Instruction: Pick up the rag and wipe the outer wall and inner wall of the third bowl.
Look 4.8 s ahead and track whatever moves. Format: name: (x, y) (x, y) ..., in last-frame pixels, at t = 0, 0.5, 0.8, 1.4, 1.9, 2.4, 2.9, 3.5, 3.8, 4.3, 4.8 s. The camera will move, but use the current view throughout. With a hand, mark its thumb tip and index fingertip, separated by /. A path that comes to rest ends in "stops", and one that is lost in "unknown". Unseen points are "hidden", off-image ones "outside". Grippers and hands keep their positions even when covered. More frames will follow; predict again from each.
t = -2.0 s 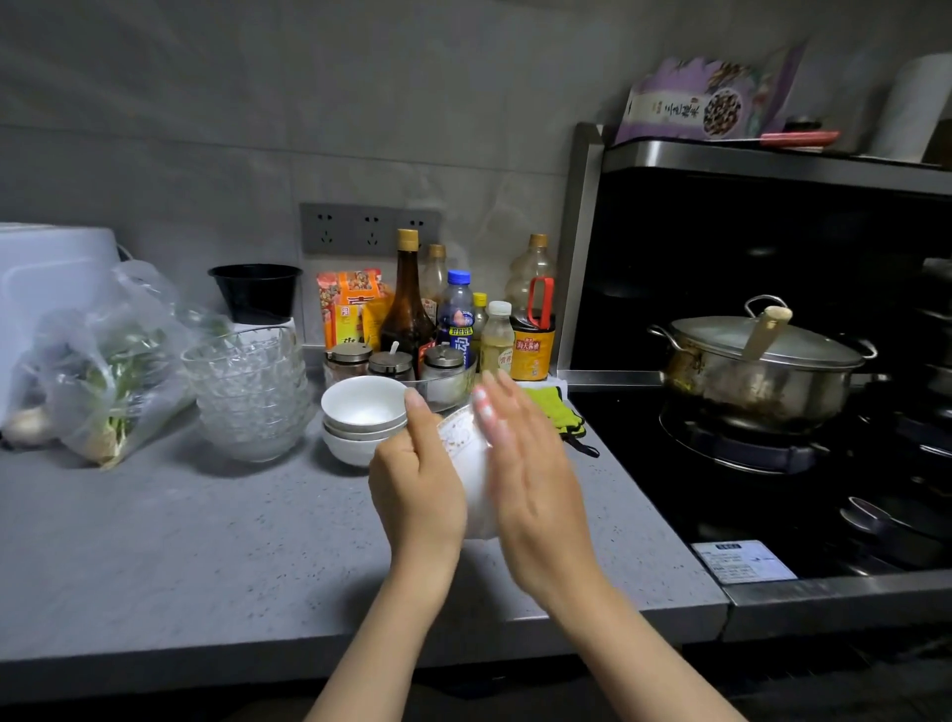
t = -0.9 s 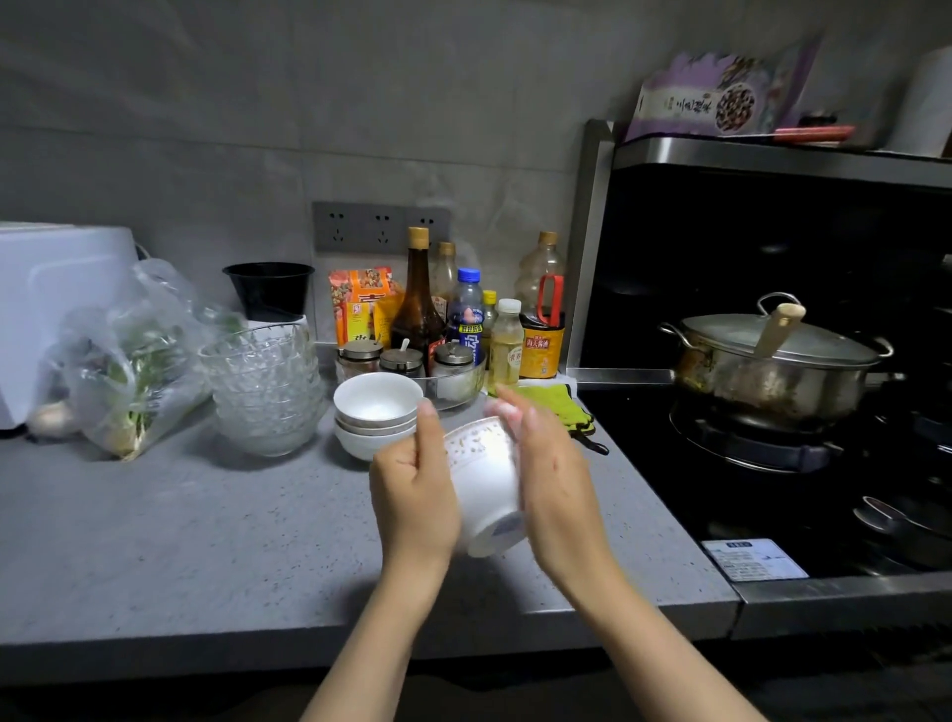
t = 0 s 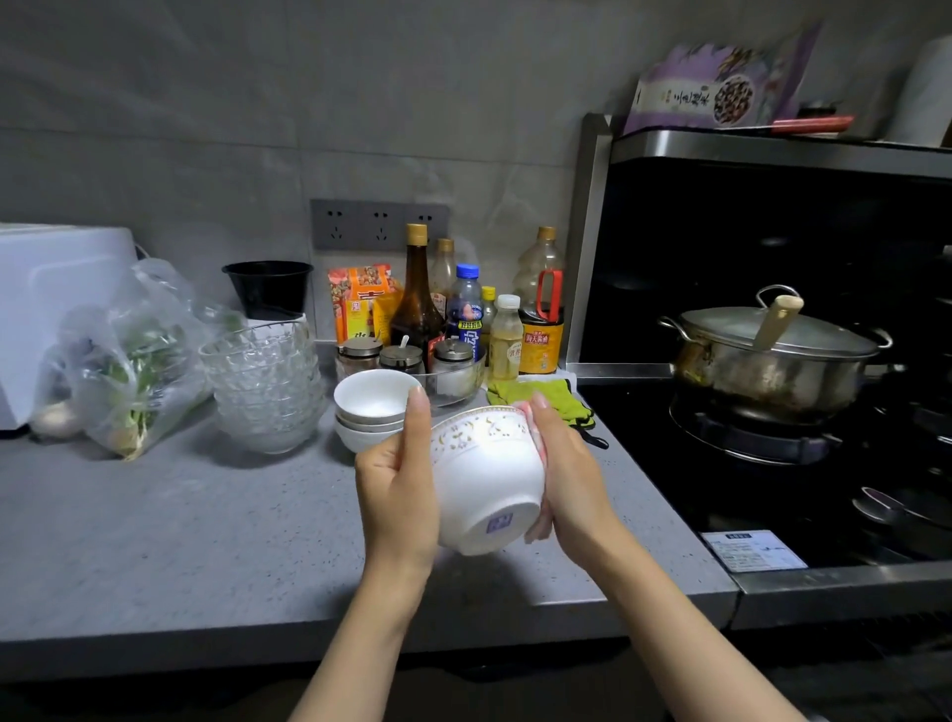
white patterned ceramic bowl: (483, 479) (497, 494) (465, 479) (469, 479) (486, 488) (482, 483) (481, 470) (493, 487) (507, 501) (467, 487) (476, 489)
pink and white striped rag: (534, 430) (549, 425) (477, 420) (469, 406) (535, 426) (515, 418) (517, 405) (540, 435) (528, 426) (479, 435) (481, 422)
left hand: (424, 402)/(454, 448) (496, 393)/(464, 462) (424, 392)/(453, 467) (447, 390)/(463, 473) (443, 406)/(475, 449) (429, 378)/(450, 458) (415, 389)/(459, 447) (457, 418)/(482, 436) (485, 411)/(484, 471) (445, 396)/(463, 456) (457, 394)/(488, 443)
right hand: (531, 392)/(489, 429) (504, 389)/(524, 453) (479, 437)/(457, 385) (482, 413)/(457, 377) (531, 385)/(515, 464) (527, 394)/(474, 409) (525, 407)/(487, 373) (542, 389)/(520, 448) (525, 392)/(528, 459) (484, 450)/(460, 401) (493, 432)/(468, 385)

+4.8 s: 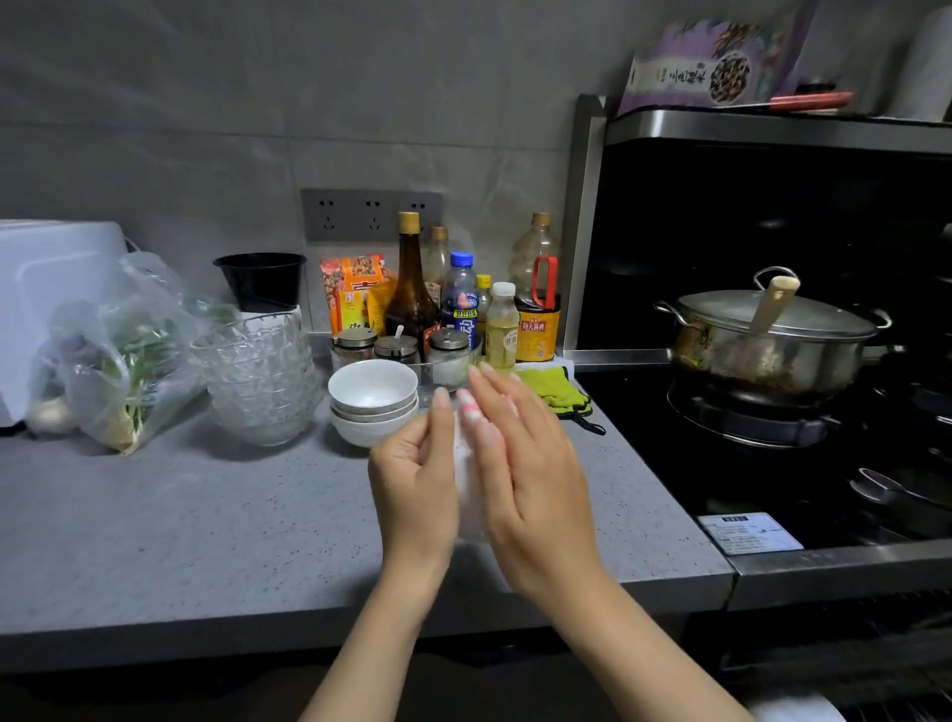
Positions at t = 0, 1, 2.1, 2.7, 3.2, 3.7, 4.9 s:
white patterned ceramic bowl: (467, 476) (501, 464) (496, 469) (482, 482) (489, 486) (485, 490) (508, 471)
pink and white striped rag: (470, 409) (550, 440) (467, 508) (480, 502) (483, 508) (485, 503) (489, 493)
left hand: (446, 381)/(479, 430) (463, 420)/(495, 434) (447, 447)/(464, 422) (439, 450)/(451, 431) (448, 448)/(465, 430) (450, 458)/(465, 437) (484, 477)/(481, 444)
right hand: (482, 419)/(457, 373) (572, 402)/(545, 461) (474, 539)/(451, 508) (499, 527)/(476, 503) (507, 527)/(482, 502) (509, 502)/(485, 502) (491, 542)/(466, 530)

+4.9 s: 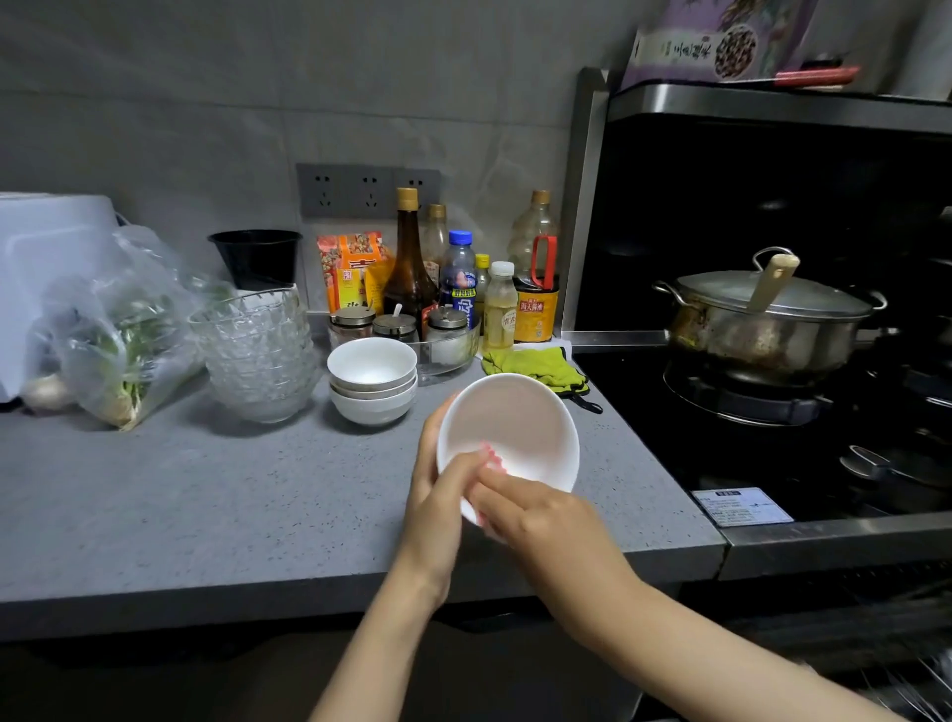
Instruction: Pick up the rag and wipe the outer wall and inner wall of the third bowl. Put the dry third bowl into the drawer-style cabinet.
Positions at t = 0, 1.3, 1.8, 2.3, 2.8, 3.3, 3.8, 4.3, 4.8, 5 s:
white patterned ceramic bowl: (509, 444) (507, 480) (498, 462) (504, 429) (485, 427) (481, 445) (486, 443) (483, 430) (490, 442) (485, 419)
pink and white striped rag: (489, 464) (481, 457) (492, 434) (577, 438) (556, 480) (492, 394) (505, 385) (513, 385) (521, 384) (538, 418)
left hand: (485, 449)/(482, 418) (464, 444)/(488, 444) (458, 432)/(485, 428) (418, 408)/(482, 412) (424, 386)/(470, 390) (444, 387)/(477, 396) (443, 390)/(474, 399) (443, 371)/(472, 376) (470, 377)/(499, 386) (439, 369)/(476, 380)
right hand: (492, 511)/(467, 501) (480, 577)/(487, 491) (507, 520)/(483, 478) (497, 427)/(493, 433) (530, 418)/(496, 417) (495, 426)/(490, 373) (507, 441)/(492, 393) (517, 428)/(509, 369) (507, 402)/(479, 362) (549, 386)/(523, 355)

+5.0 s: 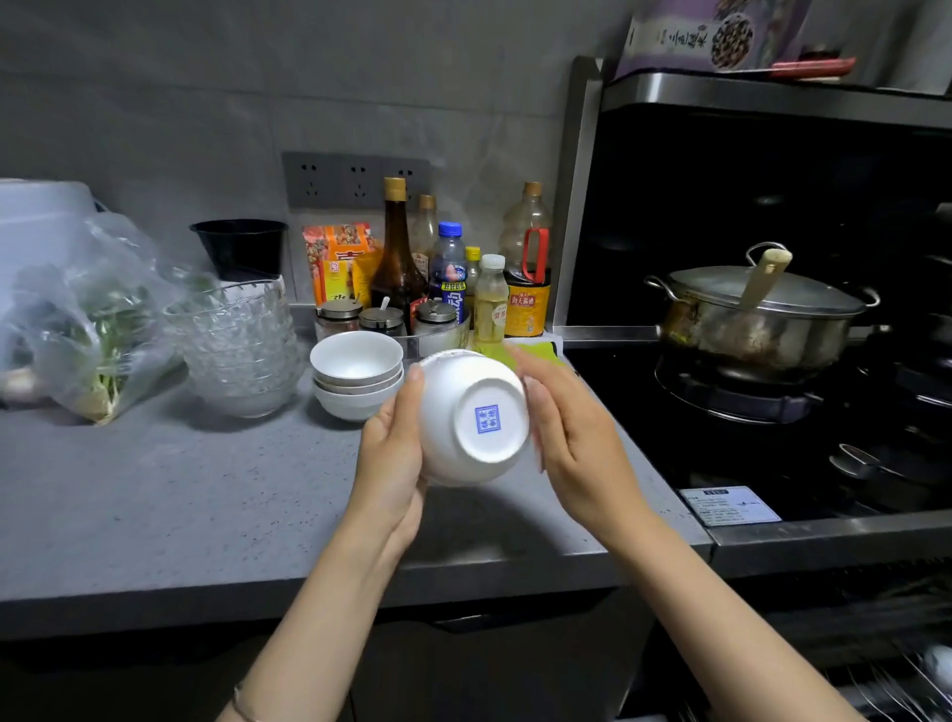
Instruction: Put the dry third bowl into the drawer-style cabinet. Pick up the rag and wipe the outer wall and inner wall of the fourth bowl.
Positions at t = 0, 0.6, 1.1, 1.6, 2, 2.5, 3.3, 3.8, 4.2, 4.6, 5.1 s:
white patterned ceramic bowl: (467, 417) (456, 443) (795, 601) outside (881, 688) (822, 701) (804, 697) stops
pink and white striped rag: (524, 416) (565, 499) stops
left hand: (419, 364)/(457, 376) (426, 397)/(448, 398) (809, 548)/(804, 560) (856, 720)/(819, 658) outside/(783, 698) outside/(767, 708) outside/(799, 678) (852, 720)/(851, 673) (882, 599)/(889, 574) (596, 490)/(594, 473) (560, 470)/(534, 489)
right hand: (533, 383)/(507, 351) (562, 484)/(550, 445) (851, 585)/(772, 531) outside (881, 661)/(868, 642) (810, 662)/(804, 657) (795, 669)/(791, 662) (895, 668)/(884, 646) (913, 589)/(898, 545) (642, 511)/(632, 473) (581, 516)/(567, 503)

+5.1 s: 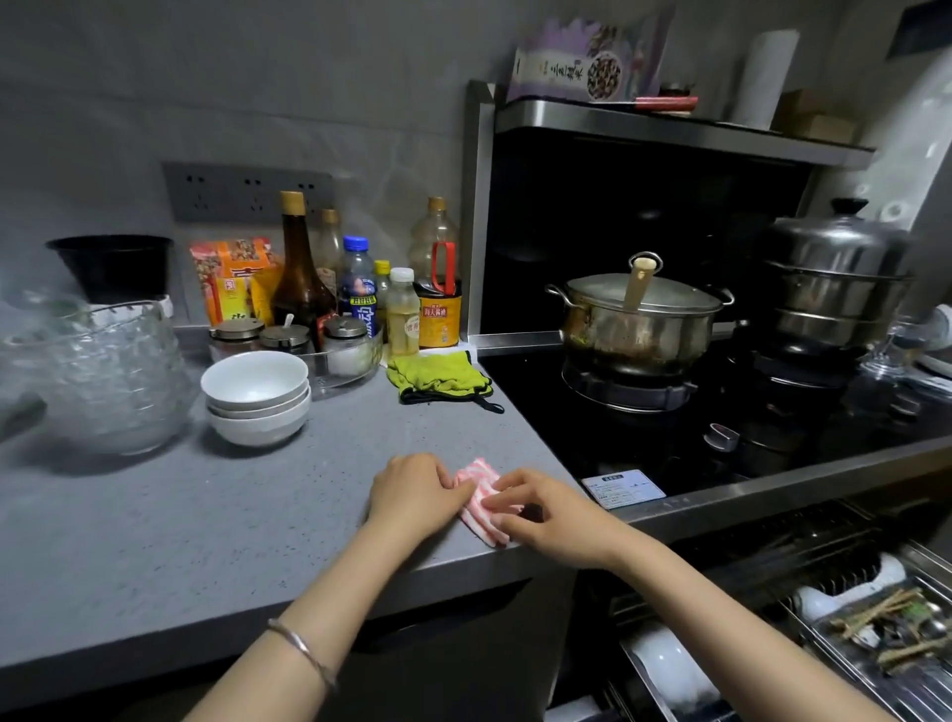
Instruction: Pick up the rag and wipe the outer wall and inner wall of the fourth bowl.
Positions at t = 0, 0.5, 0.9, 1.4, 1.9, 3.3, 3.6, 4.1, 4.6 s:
pink and white striped rag: (485, 500) (451, 475) (347, 450) (322, 437) (355, 441) (435, 390) (408, 429) (405, 437) (464, 422)
white patterned ceramic bowl: (254, 383) (254, 383) (254, 383) (266, 382) (267, 385) (422, 448) (412, 448) (394, 446) (424, 473)
left hand: (471, 473)/(448, 495) (454, 420)/(460, 421) (325, 356)/(332, 347) (259, 399)/(269, 394) (264, 375)/(259, 392) (359, 385)/(405, 435) (354, 379)/(402, 438) (358, 377)/(394, 444) (361, 395)/(399, 450)
right hand: (491, 516)/(478, 505) (457, 470)/(459, 438) (340, 445)/(325, 447) (315, 397)/(289, 415) (351, 397)/(323, 419) (434, 385)/(393, 370) (389, 424)/(372, 374) (395, 405)/(374, 363) (435, 370)/(467, 440)

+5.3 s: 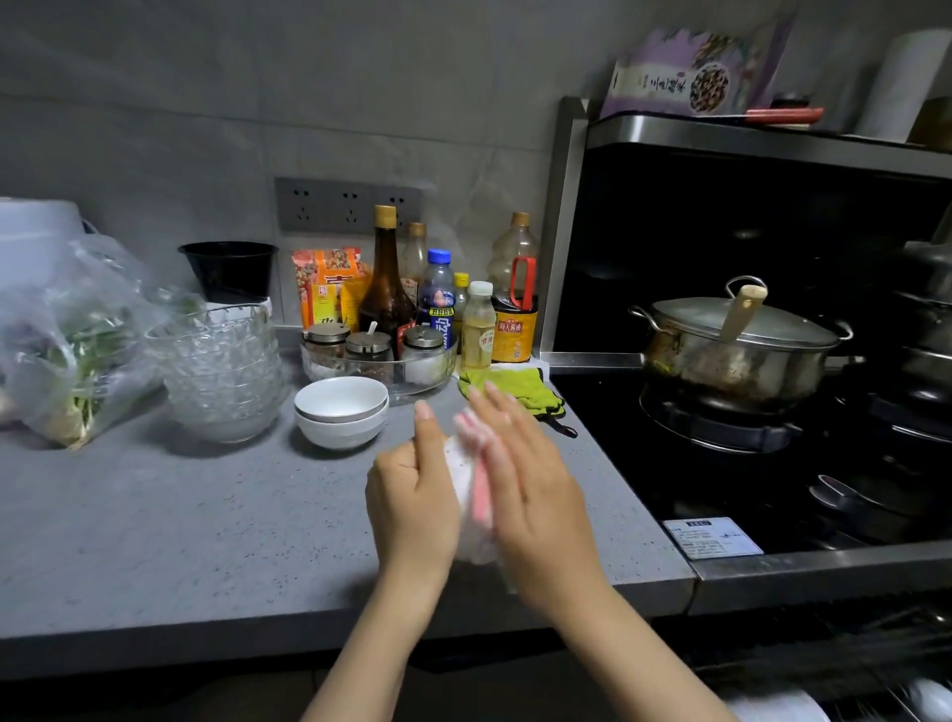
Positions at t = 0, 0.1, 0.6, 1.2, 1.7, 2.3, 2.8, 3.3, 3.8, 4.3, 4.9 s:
pink and white striped rag: (479, 469) (515, 450) (546, 480) (517, 454) (487, 475) (547, 478) (489, 477) (482, 484) (553, 472) (522, 465) (506, 480)
white patterned ceramic bowl: (464, 494) (476, 488) (482, 502) (485, 505) (468, 495) (481, 506) (464, 497) (472, 491) (492, 511) (499, 520) (476, 498)
left hand: (426, 395)/(459, 482) (416, 400)/(445, 479) (458, 417)/(449, 473) (463, 400)/(448, 494) (443, 409)/(444, 496) (437, 427)/(477, 468) (447, 404)/(456, 478) (469, 402)/(472, 473) (444, 432)/(477, 470) (499, 419)/(456, 498) (435, 412)/(455, 489)
right hand: (492, 431)/(460, 393) (518, 420)/(478, 391) (526, 420)/(482, 429) (525, 414)/(472, 445) (492, 448)/(469, 395) (526, 408)/(527, 496) (495, 445)/(463, 400) (491, 447)/(468, 393) (540, 411)/(516, 453) (523, 409)/(499, 484) (511, 438)/(471, 408)

